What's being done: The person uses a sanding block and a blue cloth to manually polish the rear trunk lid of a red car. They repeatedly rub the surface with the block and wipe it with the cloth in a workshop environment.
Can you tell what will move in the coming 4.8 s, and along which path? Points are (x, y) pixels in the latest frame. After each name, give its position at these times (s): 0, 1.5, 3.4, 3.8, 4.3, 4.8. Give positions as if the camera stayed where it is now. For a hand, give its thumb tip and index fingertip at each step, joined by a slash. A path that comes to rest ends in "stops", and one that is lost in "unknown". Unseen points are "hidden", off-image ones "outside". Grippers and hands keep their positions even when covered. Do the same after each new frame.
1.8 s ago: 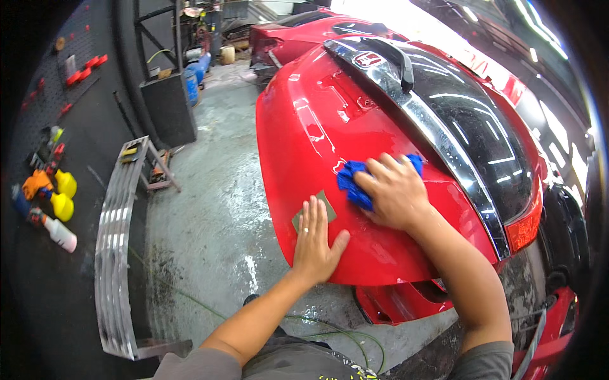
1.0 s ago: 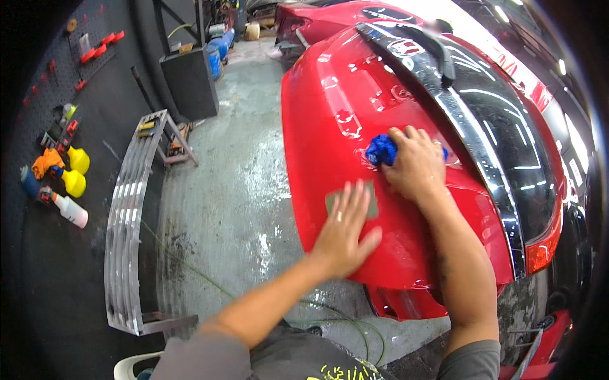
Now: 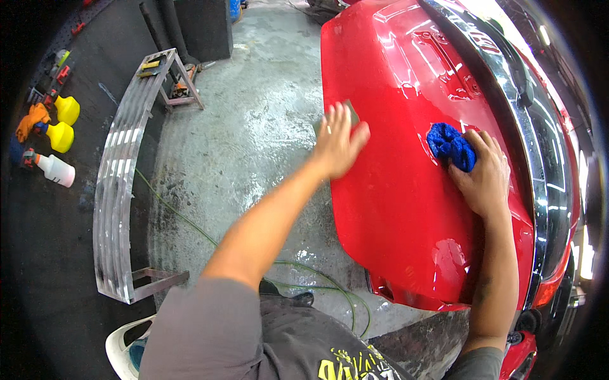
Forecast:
grey-green sandpaper sheet: (336, 119) (354, 166) (360, 127) (359, 68) (380, 92) (384, 133)
blue cloth: (452, 147) (449, 147) (425, 92) (426, 89) (440, 88) (440, 87)
left hand: (367, 130)/(343, 106) (388, 195)/(362, 152) (378, 91)/(364, 65) (385, 90)/(364, 66) (406, 134)/(393, 90) (404, 165)/(400, 112)
right hand: (458, 164)/(466, 139) (441, 168)/(441, 138) (408, 105)/(416, 85) (407, 93)/(413, 74) (418, 89)/(427, 73) (419, 89)/(429, 73)

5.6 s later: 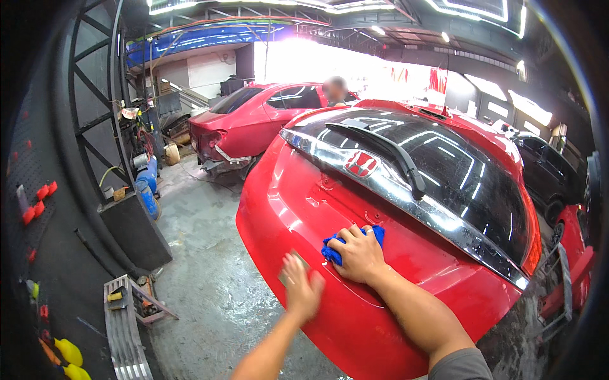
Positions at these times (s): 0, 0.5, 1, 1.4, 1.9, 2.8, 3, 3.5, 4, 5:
grey-green sandpaper sheet: (293, 269) (314, 304) (317, 323) (282, 278) (313, 313) (251, 234) (243, 219) (248, 221) (251, 225) (263, 249)
blue cloth: (348, 244) (345, 246) (342, 247) (336, 252) (333, 250) (291, 217) stops
left hand: (325, 282)/(296, 263) (348, 320)/(314, 293) (349, 330)/(315, 303) (311, 279)/(281, 266) (348, 328)/(315, 306) (271, 236)/(252, 229) (263, 220)/(246, 216) (267, 231)/(250, 221) (269, 234)/(252, 222) (280, 264)/(265, 245)
right hand: (334, 260)/(330, 244) (332, 264)/(328, 247) (333, 265)/(329, 250) (322, 274)/(321, 254) (327, 272)/(324, 256) (284, 226)/(289, 215) stops

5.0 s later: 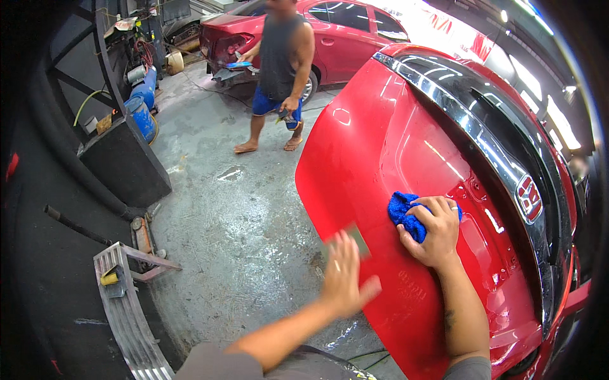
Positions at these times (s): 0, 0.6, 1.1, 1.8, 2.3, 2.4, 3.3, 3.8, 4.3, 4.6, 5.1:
grey-green sandpaper sheet: (346, 245) (391, 273) (374, 242) (346, 197) (338, 154) (328, 129) (318, 137) (325, 119) (333, 113) (357, 166) (342, 130)
blue cloth: (416, 215) (437, 204) (432, 199) (435, 197) (426, 200) (420, 201) (387, 145) (384, 144) (385, 143) (404, 142) (398, 141)
red car trunk lid: (478, 220) (478, 220) (478, 220) (478, 220) (478, 220) (478, 220) (468, 198) (475, 212) (479, 215) (479, 220) (482, 215)
left hand: (376, 277)/(348, 236) (412, 303)/(394, 254) unknown
right hand: (403, 227)/(412, 215) (421, 208)/(429, 185) (413, 207)/(421, 193) (408, 201)/(417, 184) (404, 208)/(415, 194) (401, 210)/(414, 197) (381, 150)/(390, 144) (375, 150)/(385, 144) (369, 148)/(376, 137) (389, 139)/(399, 135) (380, 145)/(388, 131)

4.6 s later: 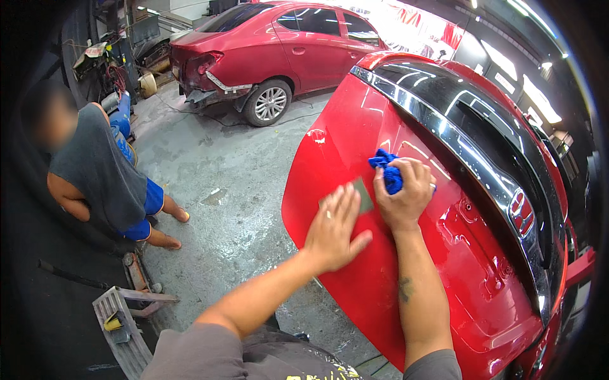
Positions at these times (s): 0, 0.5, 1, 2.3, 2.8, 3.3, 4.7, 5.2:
grey-green sandpaper sheet: (347, 199) (328, 161) (343, 172) (344, 95) (352, 102) (327, 127) (365, 134) (361, 137)
blue cloth: (394, 173) (387, 171) (401, 119) (421, 103) (424, 107) (424, 108) (424, 108) (429, 110)
red car trunk lid: (471, 237) (470, 226) (474, 225) (479, 225) (483, 224) (477, 223) (480, 230) (482, 229)
left hand: (367, 230)/(351, 188) (349, 192)/(337, 154) (356, 216)/(357, 172) (378, 107)/(352, 85) (390, 114)/(361, 89) (358, 154)/(343, 112) (394, 167)/(376, 122) (389, 156)/(367, 115)
right hand: (378, 172)/(388, 167) (369, 175)/(377, 162) (378, 129)/(385, 115) (404, 102)/(415, 96) (411, 105)/(421, 100) stops

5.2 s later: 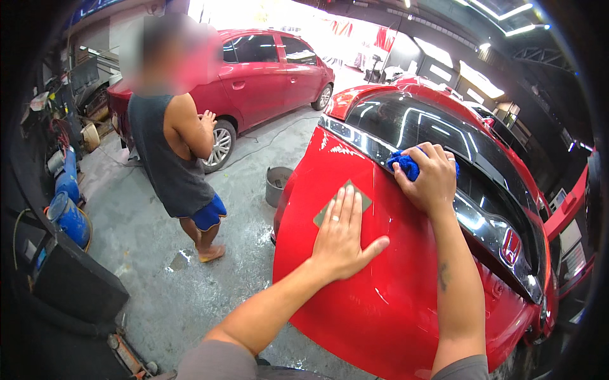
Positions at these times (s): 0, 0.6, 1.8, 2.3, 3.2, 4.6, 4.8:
grey-green sandpaper sheet: (343, 206) (297, 219) (345, 242) (355, 279) (294, 298) (312, 189) (308, 146)
left hand: (377, 223)/(344, 177) (330, 251)/(311, 198) (379, 282)/(356, 230) (384, 319)/(371, 270) (326, 318)/(300, 282) (348, 220)/(325, 171) (348, 162)/(318, 130)

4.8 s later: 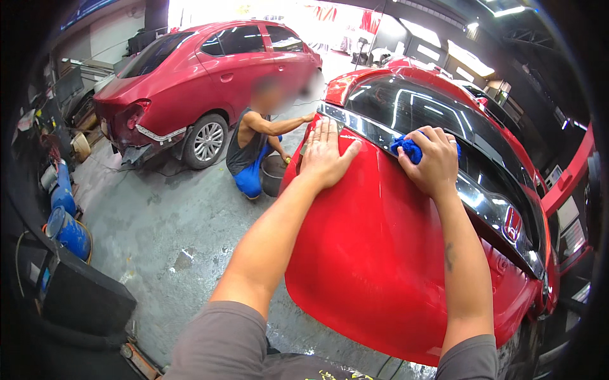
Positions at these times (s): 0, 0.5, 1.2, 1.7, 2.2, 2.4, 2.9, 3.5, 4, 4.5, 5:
grey-green sandpaper sheet: (322, 139) (357, 170) (338, 179) (332, 228) (349, 251) (355, 256) (348, 255) (377, 290) (341, 277) (323, 239) (315, 209)
blue cloth: (418, 149) (419, 151) (420, 149) (420, 150) (418, 165) (384, 238) (261, 265) (268, 214) (374, 110) (366, 112) (371, 113)
red car trunk lid: (479, 247) (480, 251) (480, 246) (482, 250) (477, 254) (479, 254) (479, 254) (479, 254) (483, 263) (482, 265) (476, 258)
left hand: (361, 153)/(330, 123) (392, 205)/(367, 158) (375, 222)/(348, 175) (369, 267)/(346, 223) (372, 288)/(363, 243) (349, 278)/(352, 245) (250, 245)/(267, 241) (283, 209)/(286, 193) (376, 134)/(390, 112) (371, 131)/(381, 103) (374, 130)/(381, 106)
right hand: (402, 149)/(409, 140) (401, 152)/(410, 141) (399, 152)/(408, 137) (404, 150)/(411, 137) (398, 170)/(406, 156) (371, 242)/(385, 226) (323, 284)/(341, 251) (353, 314)/(370, 287) (299, 296)/(320, 269) (274, 254)/(307, 227) (273, 220)/(309, 192)

